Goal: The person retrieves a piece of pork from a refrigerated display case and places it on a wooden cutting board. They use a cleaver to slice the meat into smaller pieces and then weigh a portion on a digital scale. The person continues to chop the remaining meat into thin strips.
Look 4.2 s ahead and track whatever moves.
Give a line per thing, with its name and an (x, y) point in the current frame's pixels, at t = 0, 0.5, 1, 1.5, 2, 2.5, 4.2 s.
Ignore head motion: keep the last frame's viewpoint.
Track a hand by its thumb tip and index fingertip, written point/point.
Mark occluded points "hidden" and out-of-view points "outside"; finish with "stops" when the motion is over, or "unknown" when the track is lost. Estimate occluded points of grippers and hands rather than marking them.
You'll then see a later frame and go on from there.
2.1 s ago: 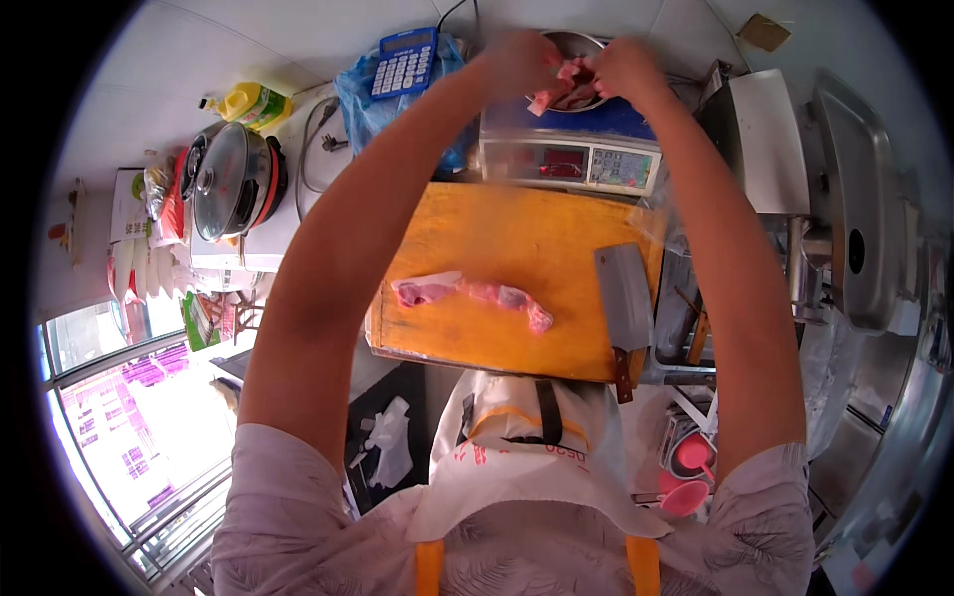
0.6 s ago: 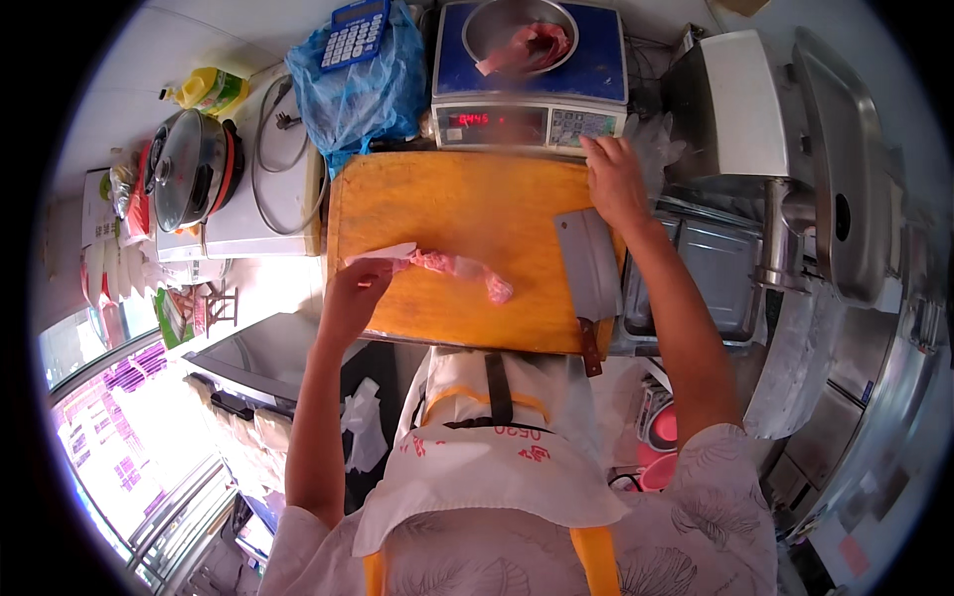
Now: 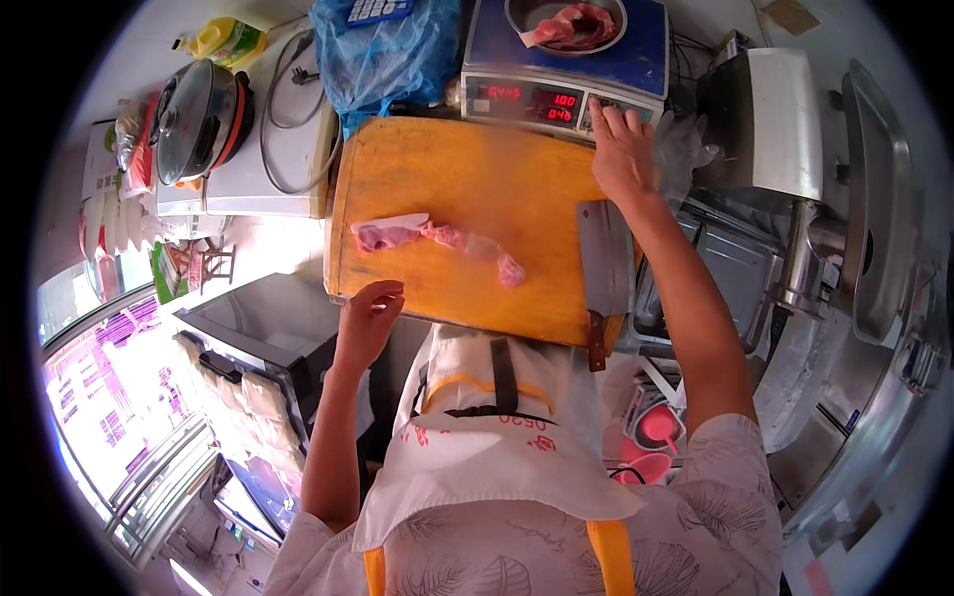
left hand: (397, 301)/(398, 288) (397, 315)/(397, 302) (400, 318)/(399, 304) (408, 323)/(406, 309) (406, 321)/(404, 308) (419, 309)/(419, 295) unknown
right hand: (605, 141)/(594, 106) (601, 161)/(587, 127) (608, 161)/(597, 128) (604, 153)/(599, 120) (621, 163)/(621, 124) (592, 328)/(612, 319) (488, 261)/(498, 240)

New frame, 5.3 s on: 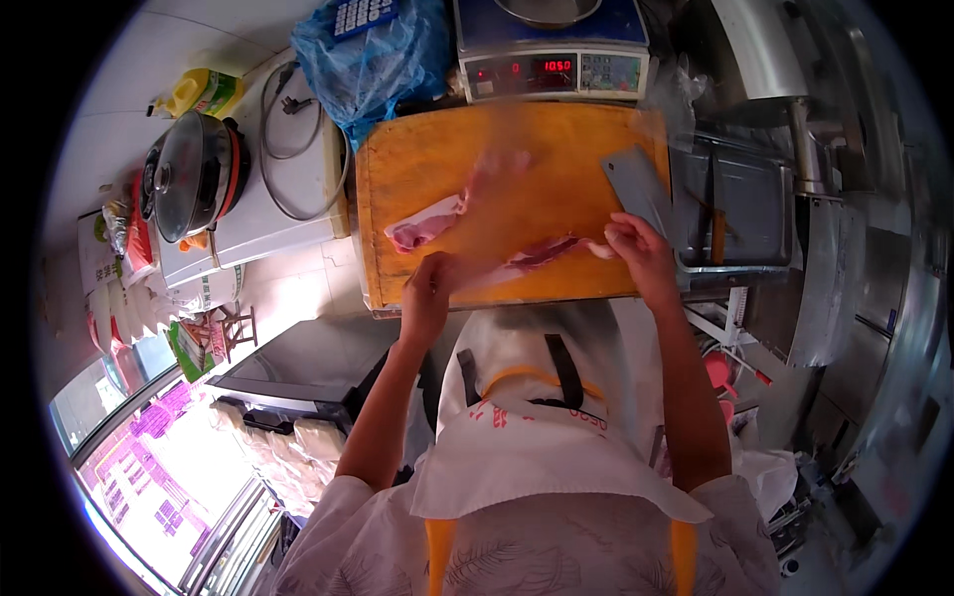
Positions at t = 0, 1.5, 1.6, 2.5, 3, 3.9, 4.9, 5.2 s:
steel cleaver with wooden handle: (637, 191) (667, 231) (664, 232) (628, 255) (685, 216) (632, 240) (686, 226) (655, 206)
left hand: (452, 276)/(450, 261) (598, 247)/(609, 229) (594, 249)/(605, 231) (577, 251)/(591, 237) (608, 232)/(609, 227) (583, 240)/(587, 233) (612, 217)/(614, 209) (595, 235)/(619, 221)
right hand: (611, 236)/(611, 219) (669, 282)/(679, 287) (668, 283)/(679, 288) (625, 321)/(635, 313) (663, 280)/(670, 287) (634, 304)/(645, 301) (671, 288)/(679, 293) (644, 275)/(653, 272)

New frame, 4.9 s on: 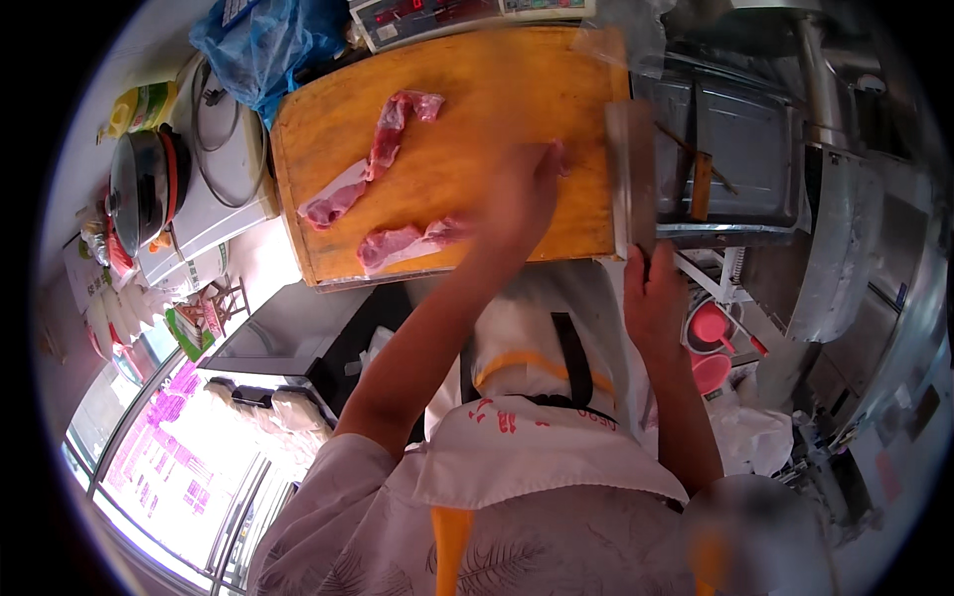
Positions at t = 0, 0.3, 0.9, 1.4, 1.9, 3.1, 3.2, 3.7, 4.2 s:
steel cleaver with wooden handle: (632, 182) (577, 159) (574, 173) (567, 123) (587, 79) (575, 77) (589, 84) (553, 181) (554, 197)
long strip of raw pork: (447, 231) (439, 230) (426, 231) (392, 239) (392, 244) (395, 244) (405, 236) (415, 241) (418, 240)
left hand: (556, 163)/(558, 154) (536, 187)/(563, 169) (549, 187)/(567, 167) (542, 187)/(563, 157) (541, 187)/(560, 152) (536, 182)/(556, 154) (533, 178)/(547, 153) (508, 210)/(511, 202) (513, 211)/(525, 203)
right hand: (633, 252)/(644, 259) (596, 236)/(608, 233) (569, 265)/(590, 244) (574, 202)/(587, 196) (592, 151)/(605, 153) (581, 147)/(595, 149) (596, 156)/(612, 161) (577, 254)/(589, 254) (568, 271)/(583, 270)

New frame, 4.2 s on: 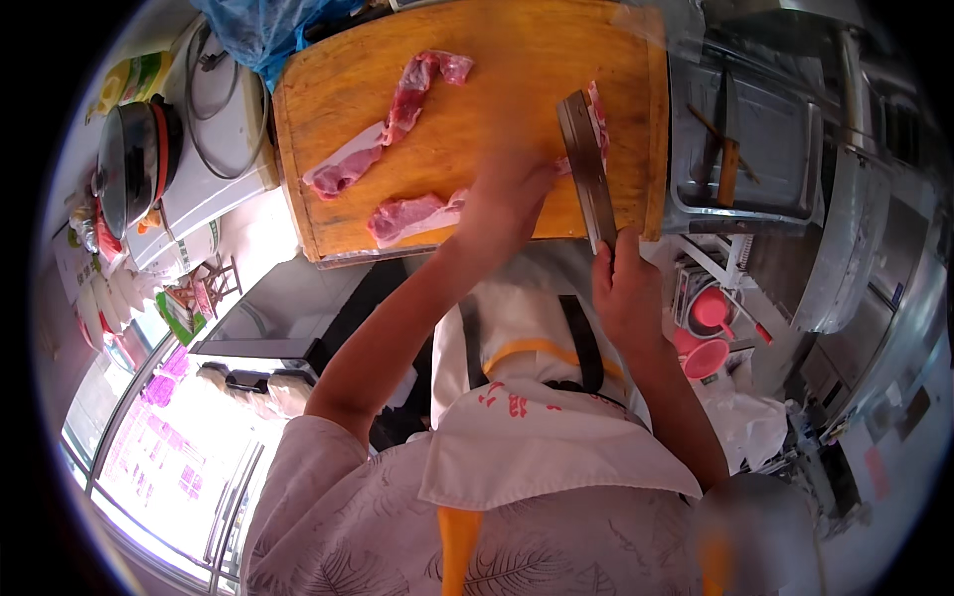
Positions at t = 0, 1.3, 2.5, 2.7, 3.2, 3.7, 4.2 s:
steel cleaver with wooden handle: (587, 171) (548, 117) (582, 161) (579, 150) (593, 95) (583, 148) (579, 160)
long strip of raw pork: (438, 212) (407, 219) stops
left hand: (542, 184)/(557, 175) (507, 183)/(506, 166) (544, 166)/(572, 155) stops
right hand: (600, 249)/(615, 248) (572, 208)/(588, 204) (591, 251)/(606, 244) (585, 245)/(602, 230) (604, 177)/(618, 177) (594, 231)/(609, 230) (589, 247)/(606, 243)

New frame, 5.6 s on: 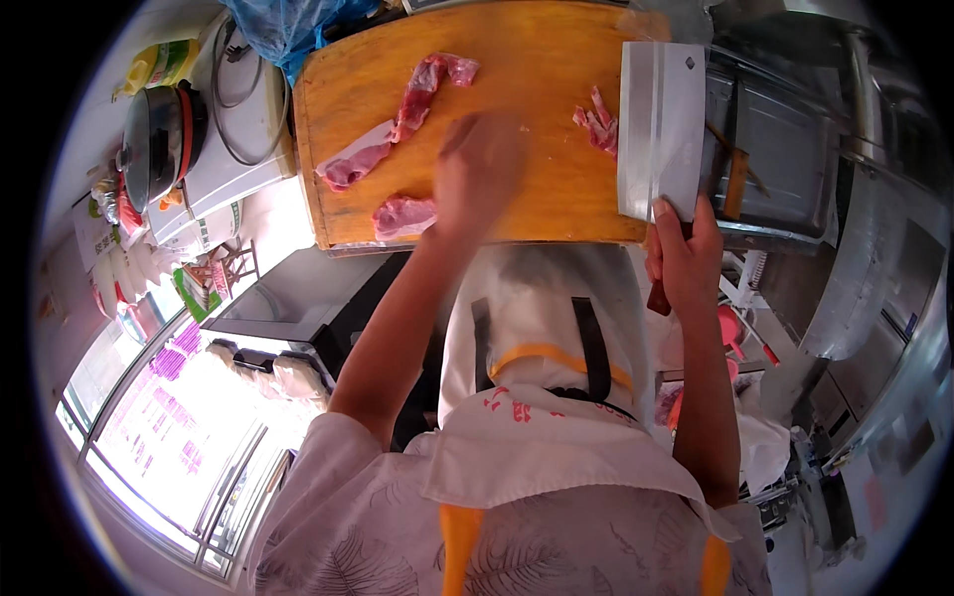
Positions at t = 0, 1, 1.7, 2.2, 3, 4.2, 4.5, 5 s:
steel cleaver with wooden handle: (660, 137) (580, 165) (548, 178) (542, 159) (544, 188) (547, 142) (539, 185) (538, 185)
long strip of raw pork: (410, 216) (468, 176) (422, 207) (421, 207) (422, 209) (423, 204) (422, 210) (420, 213)
left hand: (519, 139)/(515, 126) (505, 195)/(503, 164) (518, 176)/(544, 153) (517, 172)/(537, 155) (513, 173)/(533, 155) (511, 176)/(524, 148) (510, 180)/(524, 160) (510, 180)/(523, 164)
right hand: (657, 205)/(661, 217) (596, 249)/(614, 255) (557, 263)/(570, 260) (542, 252)/(555, 238) (554, 285)/(566, 272) (559, 232)/(572, 221) (553, 271)/(565, 254) (559, 264)/(569, 244)

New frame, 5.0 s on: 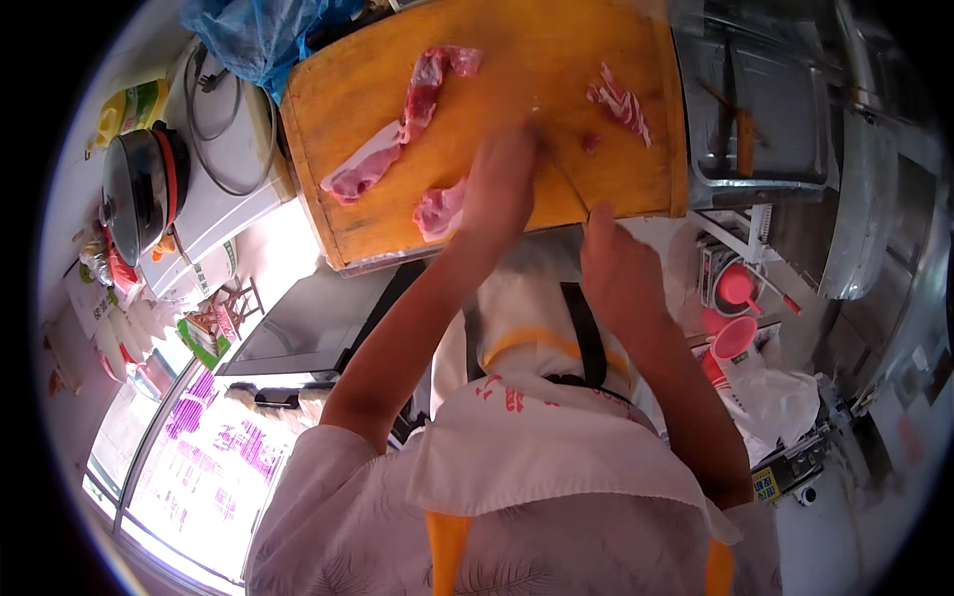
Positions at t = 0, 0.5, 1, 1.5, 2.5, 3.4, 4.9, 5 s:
steel cleaver with wooden handle: (562, 164) (555, 99) (542, 145) (553, 166) (526, 144) (550, 100) (502, 123) (527, 112)
left hand: (531, 162)/(544, 144) (532, 158)/(539, 138) (531, 161)/(539, 140) (525, 161)/(533, 141) (517, 168)/(528, 152) (508, 169)/(516, 147) (501, 175)/(511, 158) (502, 175)/(509, 158)
right hand: (595, 241)/(601, 219) (576, 175)/(587, 162) (572, 211)/(577, 189) (588, 245)/(601, 240) (566, 209)/(567, 187) (583, 185)/(596, 165) (557, 200)/(561, 173) (568, 196)/(572, 171)

